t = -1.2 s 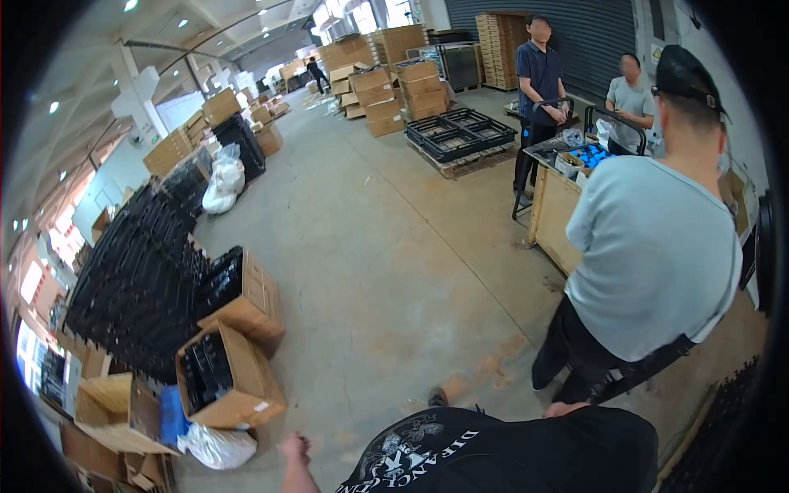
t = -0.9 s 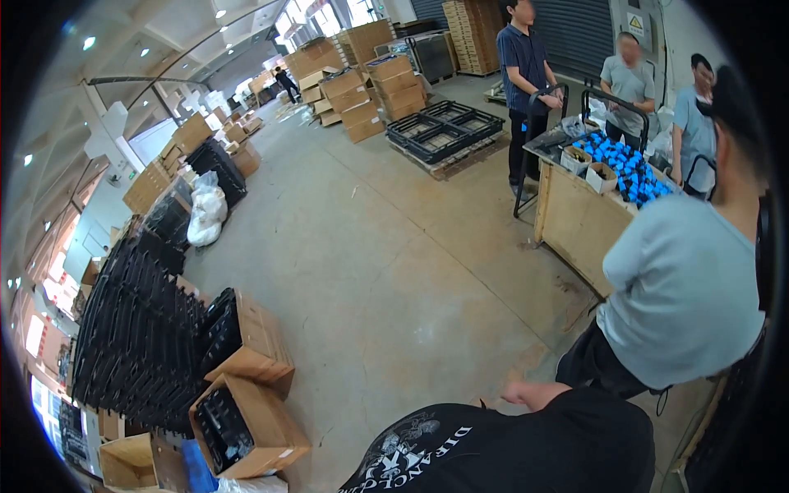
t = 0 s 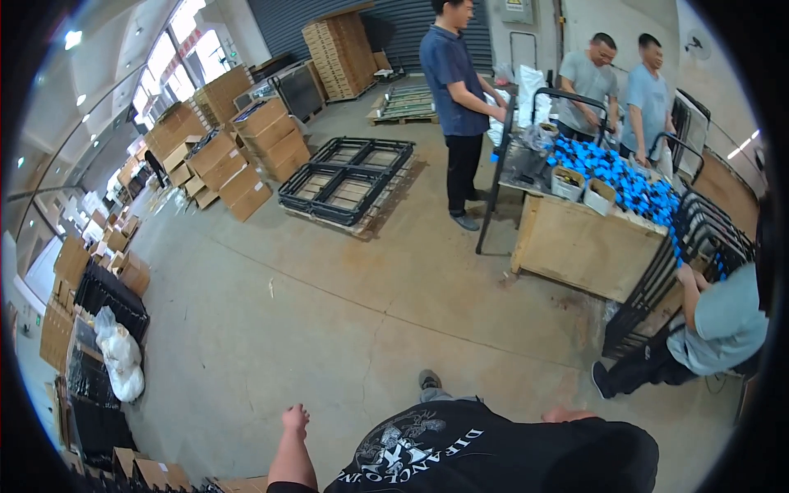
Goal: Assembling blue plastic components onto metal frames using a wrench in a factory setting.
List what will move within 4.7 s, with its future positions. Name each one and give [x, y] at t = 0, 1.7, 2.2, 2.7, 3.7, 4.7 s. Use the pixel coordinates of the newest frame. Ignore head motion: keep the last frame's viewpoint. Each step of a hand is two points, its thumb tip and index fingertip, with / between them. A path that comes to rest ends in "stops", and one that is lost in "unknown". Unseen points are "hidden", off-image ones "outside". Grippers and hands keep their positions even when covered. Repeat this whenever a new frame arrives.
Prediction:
black U-shaped metal frame: [330, 195] [330, 195] [330, 195] [330, 195] [314, 178] [342, 151]
left hand: [312, 414]/[314, 414] [248, 254]/[250, 258] [252, 213]/[252, 220] [265, 188]/[266, 191] [284, 171]/[282, 173] [304, 107]/[305, 111]
right hand: [564, 414]/[567, 415] [321, 181]/[325, 183] [315, 189]/[319, 191] [306, 184]/[309, 186] [267, 217]/[267, 222] [248, 251]/[249, 254]

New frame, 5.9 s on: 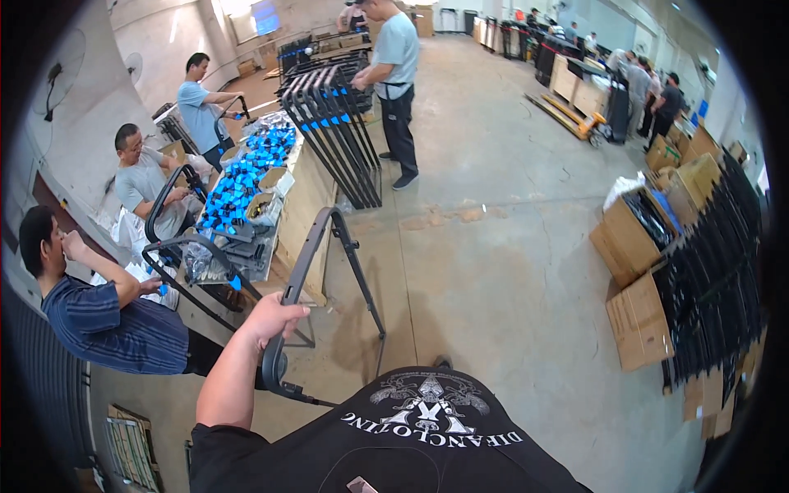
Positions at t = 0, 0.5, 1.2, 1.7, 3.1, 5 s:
black U-shaped metal frame: [302, 271] [315, 244] [296, 222] [287, 178] [256, 185] [258, 183]
left hand: [307, 311]/[295, 309] [317, 255]/[308, 254] [250, 226]/[244, 223] [261, 212]/[258, 209] [237, 205]/[234, 207] [235, 204]/[233, 206]
right hand: [522, 443]/[523, 443] [447, 212]/[448, 209] [335, 168]/[330, 164] [303, 132]/[295, 129] [277, 176]/[275, 178] [282, 193]/[276, 197]

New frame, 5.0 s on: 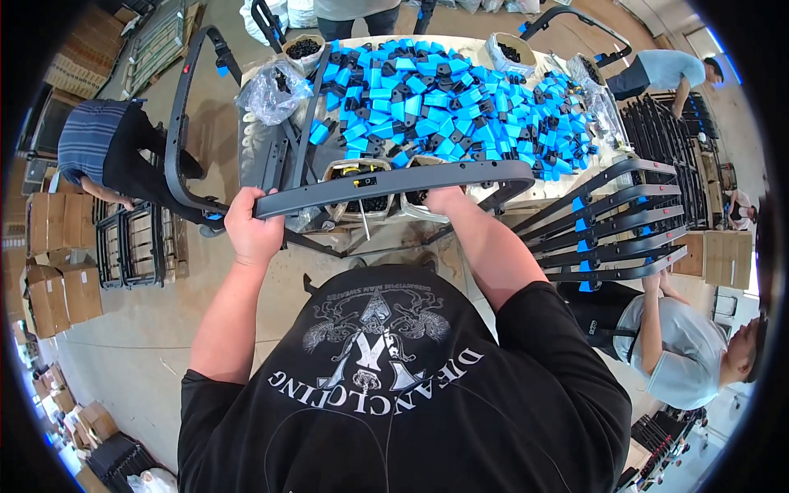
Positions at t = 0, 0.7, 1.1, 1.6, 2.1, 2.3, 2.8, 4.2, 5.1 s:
handful of black bolts and nuts: hidden [443, 203] [445, 212] [474, 238] [477, 254] [479, 260] [482, 274] [464, 224] [524, 255]
left hand: [277, 194]/[263, 201] [275, 192]/[264, 200] [269, 195]/[258, 201] [371, 225]/[370, 215] [380, 182]/[381, 172] [373, 184]/[374, 174] [371, 194]/[370, 182] [461, 222]/[465, 199] [408, 135]/[394, 133]
right hand: [429, 197]/[427, 180] [446, 195]/[435, 185] [446, 202]/[443, 199] [473, 219]/[469, 225] [491, 257]/[490, 262] [494, 264]/[492, 269] [481, 261]/[480, 266] [473, 204]/[453, 211] [528, 248]/[514, 239]

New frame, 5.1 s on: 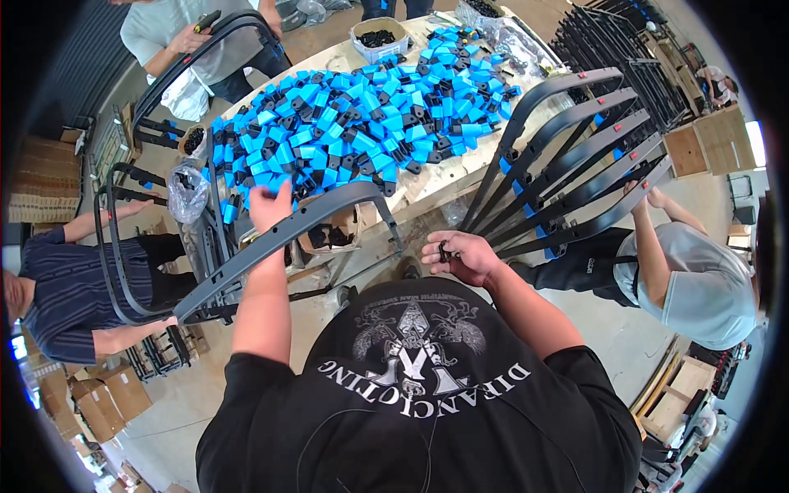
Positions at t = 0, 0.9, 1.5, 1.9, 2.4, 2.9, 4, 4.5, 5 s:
blue and black plastic component: hidden [371, 279] [400, 244] [397, 237] [395, 234] stops
handful of black bolts and nuts: [446, 254] [431, 240] [422, 232] [414, 227] [415, 228] [420, 238] hidden hidden hidden
left hand: [285, 185]/[276, 188] [384, 281]/[385, 267] [406, 238]/[403, 238] [403, 240]/[398, 231] [399, 238]/[399, 234] [390, 247]/[381, 240] [379, 223]/[382, 226] [379, 219]/[383, 233] [364, 219]/[369, 226]
right hand: [446, 245]/[430, 240] [411, 249]/[416, 250] [418, 214]/[407, 216] [401, 211]/[400, 214] [400, 211]/[401, 217] [420, 193]/[403, 227] [396, 225]/[403, 217] stops

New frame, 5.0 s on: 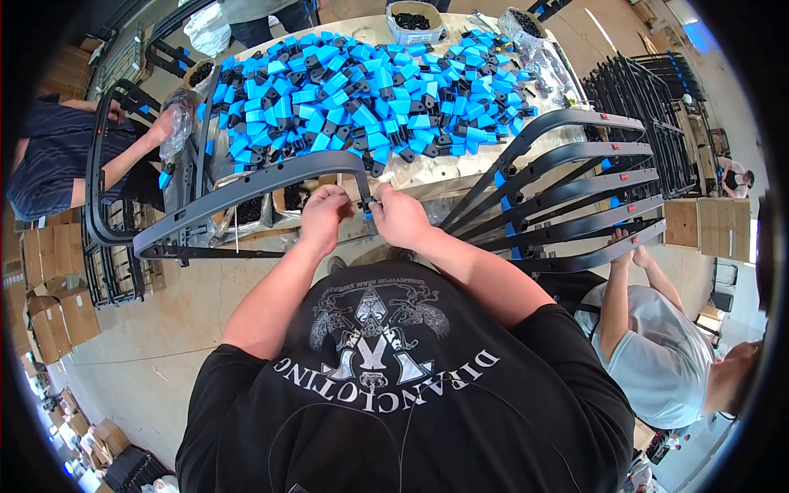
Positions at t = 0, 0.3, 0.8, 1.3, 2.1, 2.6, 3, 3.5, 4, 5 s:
blue and black plastic component: hidden hidden hidden hidden hidden [240, 299] [235, 282] [232, 286] [207, 286] [204, 275]
left hand: [342, 193]/[345, 202] [357, 201]/[358, 208] [356, 204]/[355, 209] [343, 241]/[342, 241] [303, 268]/[302, 265] [250, 315]/[244, 287] [229, 315]/[223, 285] [216, 298]/[211, 280] [181, 271]/[186, 271] [186, 257]/[191, 259]
right hand: [375, 207]/[384, 203] [375, 208]/[383, 203] [373, 206]/[380, 200] [386, 152]/[408, 151] [413, 171]/[428, 167] [230, 298]/[245, 287] [226, 268]/[217, 274] [228, 266]/[206, 283] [201, 293]/[208, 288] [198, 275]/[203, 270]

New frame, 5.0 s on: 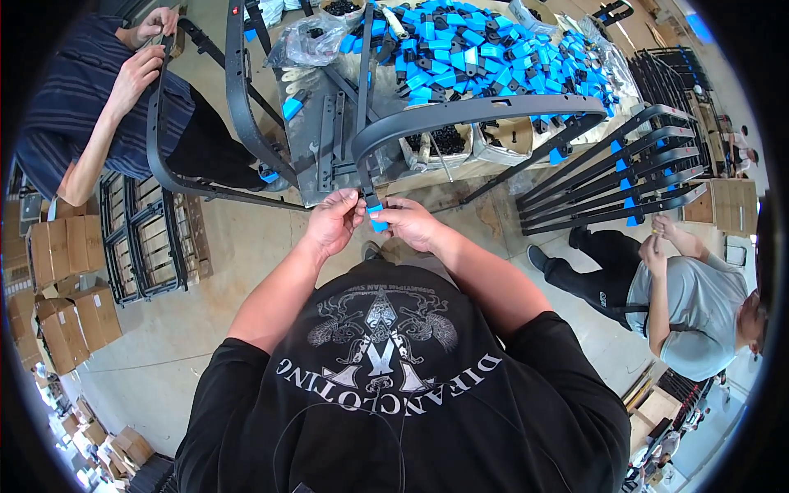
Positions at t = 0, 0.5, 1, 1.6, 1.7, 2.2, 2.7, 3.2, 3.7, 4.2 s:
blue and black plastic component: [376, 216] [377, 215] [372, 208] [378, 196] [377, 198] [372, 203] stops
left hand: [351, 193]/[357, 195] [353, 187]/[356, 208] [357, 190]/[360, 209] [388, 222]/[389, 211] [386, 219]/[385, 208] [363, 201]/[355, 206] stops
right hand: [374, 214]/[371, 211] [379, 213]/[374, 210] [382, 208]/[382, 205] [405, 192]/[383, 201] [397, 200]/[382, 206] [383, 198]/[383, 191] [381, 193]/[378, 191] [376, 181]/[378, 192] [377, 186]/[375, 203] [380, 179]/[381, 203]

